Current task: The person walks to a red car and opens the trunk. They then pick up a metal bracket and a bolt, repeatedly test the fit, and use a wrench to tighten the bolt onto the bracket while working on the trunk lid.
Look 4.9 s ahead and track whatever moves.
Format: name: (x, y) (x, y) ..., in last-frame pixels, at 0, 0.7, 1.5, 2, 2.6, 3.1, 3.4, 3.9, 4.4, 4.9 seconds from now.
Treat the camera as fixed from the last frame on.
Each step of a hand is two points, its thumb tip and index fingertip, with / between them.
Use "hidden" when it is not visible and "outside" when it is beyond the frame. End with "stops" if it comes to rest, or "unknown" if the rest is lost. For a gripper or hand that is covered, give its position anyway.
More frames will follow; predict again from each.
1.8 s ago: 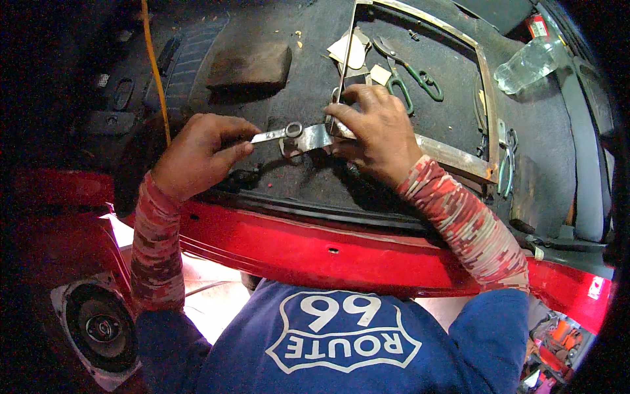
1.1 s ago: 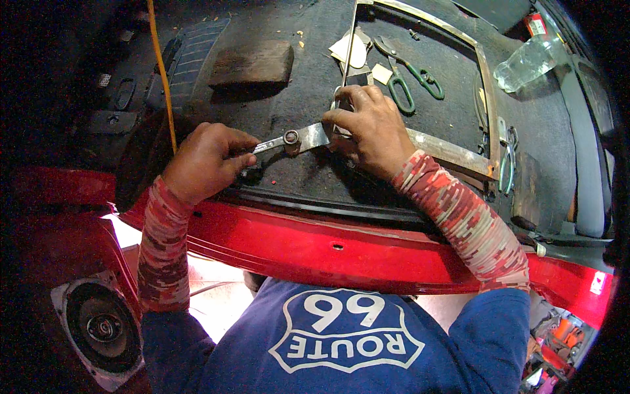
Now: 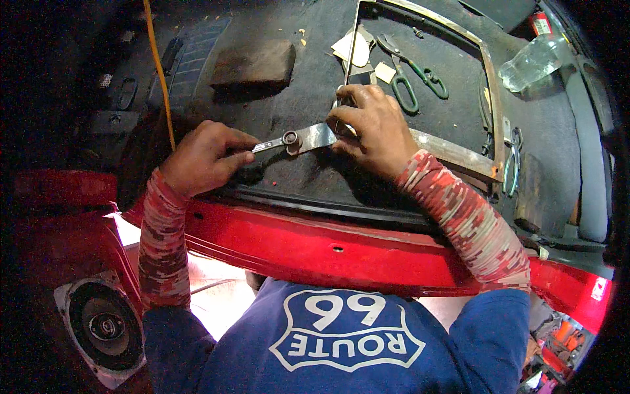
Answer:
silver combination wrench: (256, 148) (277, 117) (292, 130) (309, 150) (263, 148) (273, 127) (275, 120) (263, 136) (263, 131) (255, 116)
left hand: (249, 157)/(256, 148) (255, 115)/(275, 103) (294, 150)/(277, 138) (296, 156)/(293, 136) (260, 147)/(247, 153) (264, 123)/(260, 115) (267, 114)/(261, 104) (257, 138)/(247, 135) (260, 135)/(250, 120) (247, 95)/(232, 87)
right hand: (337, 142)/(332, 118) (340, 140)/(334, 116) (358, 148)/(364, 107) (361, 145)/(362, 107) (350, 144)/(341, 109) (342, 145)/(334, 118) stops

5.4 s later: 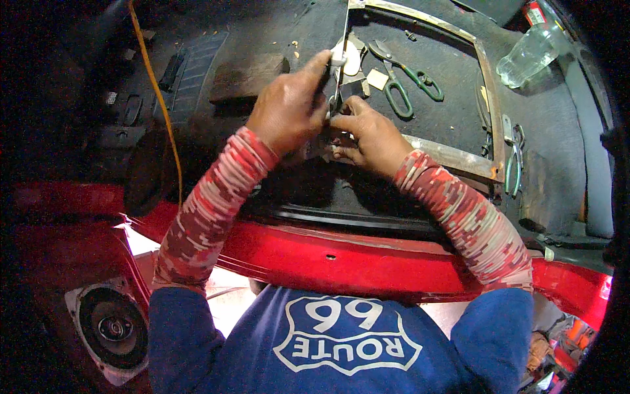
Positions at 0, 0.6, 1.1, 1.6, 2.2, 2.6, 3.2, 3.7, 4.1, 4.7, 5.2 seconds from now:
silver combination wrench: (329, 79) (305, 194) (292, 201) (277, 193) (240, 169) (241, 155) (284, 65) (299, 158) (315, 180) (277, 192) (266, 200)
left hand: (317, 100)/(325, 56) (322, 246)/(326, 221) (320, 264)/(305, 239) (278, 247)/(274, 218) (205, 190)/(204, 173) (194, 182)/(202, 157) (291, 63)/(277, 39) (371, 201)/(391, 179) (356, 230)/(371, 200) (264, 256)/(291, 242) (243, 234)/(244, 222)

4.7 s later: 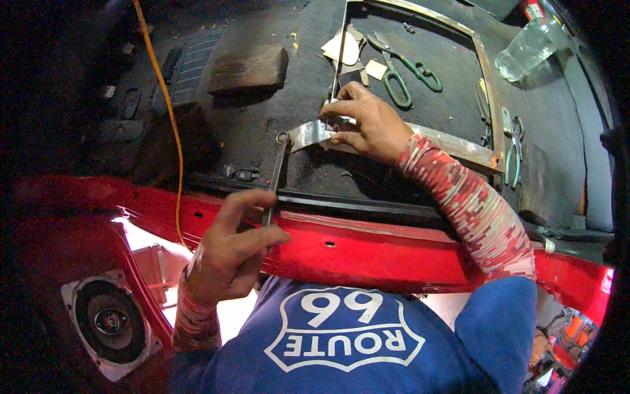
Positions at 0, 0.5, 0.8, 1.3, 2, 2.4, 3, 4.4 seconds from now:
silver combination wrench: (276, 177) (265, 186) (241, 165) (239, 173) (244, 164) (238, 139) (243, 123) (298, 135)
metal frame with bolted bracket: (314, 132) (314, 131) (316, 131) (315, 131) (315, 131) (314, 131) (313, 130) (319, 120)
left hand: (262, 243)/(289, 228) (241, 221)/(241, 208) (188, 200)/(193, 192) (201, 194)/(201, 195) (206, 180)/(208, 178) (199, 135)/(193, 127) (211, 109)/(210, 98) (380, 173)/(408, 153)
right hand: (336, 138)/(325, 113) (339, 138)/(325, 114) (337, 141)/(324, 113) (337, 141)/(325, 112) (338, 139)/(327, 114) (336, 138)/(325, 112) (332, 141)/(322, 113) (329, 115)/(328, 103)

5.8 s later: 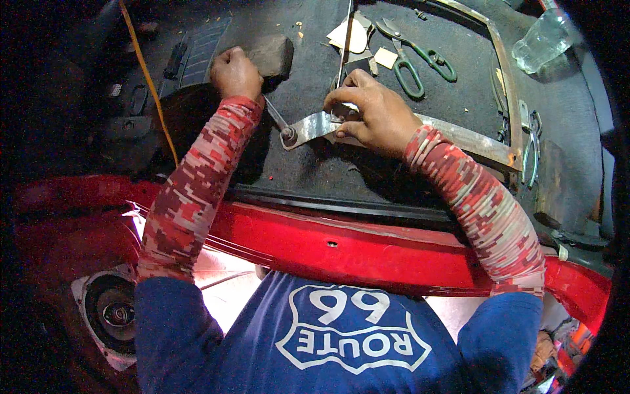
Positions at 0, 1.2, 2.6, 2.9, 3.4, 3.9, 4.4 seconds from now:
silver combination wrench: (268, 104) (293, 168) (266, 90) (268, 92) (270, 97) (273, 97) (337, 45)
left hand: (238, 47)/(245, 48) (298, 261)/(338, 209) (272, 31)/(272, 45) (262, 41)/(265, 51) (260, 61)/(262, 68) (265, 64)/(267, 69) (346, 48)/(339, 35)

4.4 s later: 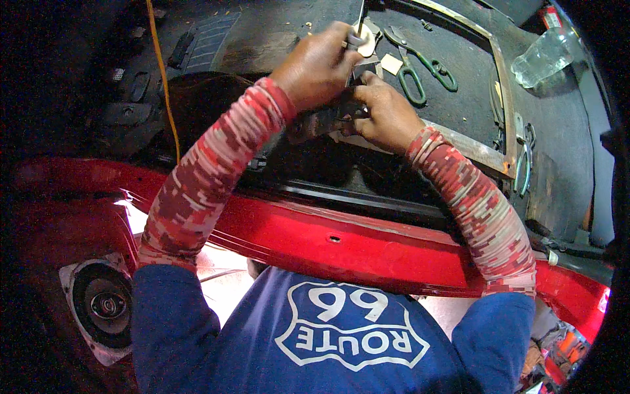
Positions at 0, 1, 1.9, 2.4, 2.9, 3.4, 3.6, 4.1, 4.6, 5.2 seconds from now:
silver combination wrench: (348, 47) (309, 47) (305, 163) (285, 220) (232, 105) (233, 75) (224, 80) (218, 85) (222, 85) (223, 83)
metal frame with bolted bracket: (325, 122) (327, 121) (325, 122) (328, 119) (331, 119) (344, 120) (349, 117) stops
left hand: (358, 51)/(351, 37) (319, 50)/(309, 42) (323, 238)/(339, 215) (321, 221)/(299, 207) (197, 77)/(207, 71) (203, 40)/(220, 50) (184, 41)/(209, 53) (178, 40)/(197, 49) (184, 41)/(204, 52) (189, 40)/(205, 53)
right hand: (347, 124)/(340, 98) (344, 130)/(337, 103) (346, 130)/(337, 103) (358, 134)/(337, 84) (367, 119)/(372, 91) (360, 123)/(374, 107) (364, 121)/(374, 107) stops

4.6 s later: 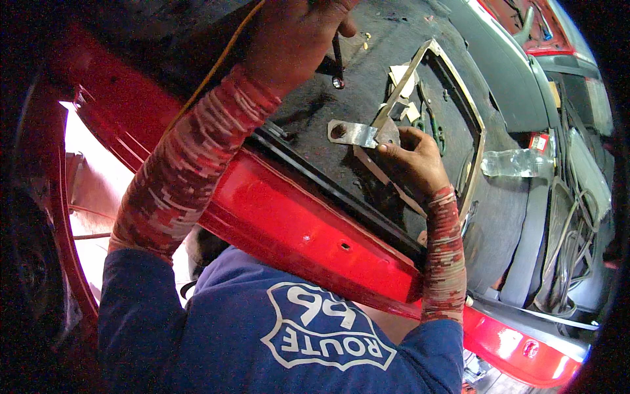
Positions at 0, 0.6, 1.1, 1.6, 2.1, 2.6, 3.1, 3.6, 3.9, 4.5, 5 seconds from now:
silver combination wrench: (337, 47) (336, 46) (338, 55) (323, 57) (331, 74) (314, 75) (320, 76) (418, 107) (394, 149) (335, 176) (334, 165)
metal frame with bolted bracket: (364, 136) (363, 136) (363, 136) (361, 135) (356, 133) (351, 129) (348, 130) (349, 144) (348, 128) (351, 131) (347, 127)
left hand: outside/(345, 4) outside/(342, 5) outside/(342, 12) outside (358, 16)/(339, 29) (336, 26)/(316, 29) (345, 47)/(332, 41) (423, 113)/(417, 98) (414, 182)/(440, 174) (329, 257)/(341, 240) (319, 243)/(326, 217)
right hand: (379, 148)/(384, 138) (379, 147)/(386, 136) (379, 148)/(385, 137) (378, 147)/(386, 138) (374, 144)/(385, 136) (372, 142)/(383, 134) (366, 142)/(379, 135) (364, 144)/(374, 132) (384, 150)/(387, 132) (368, 142)/(381, 132) (365, 139)/(379, 129)

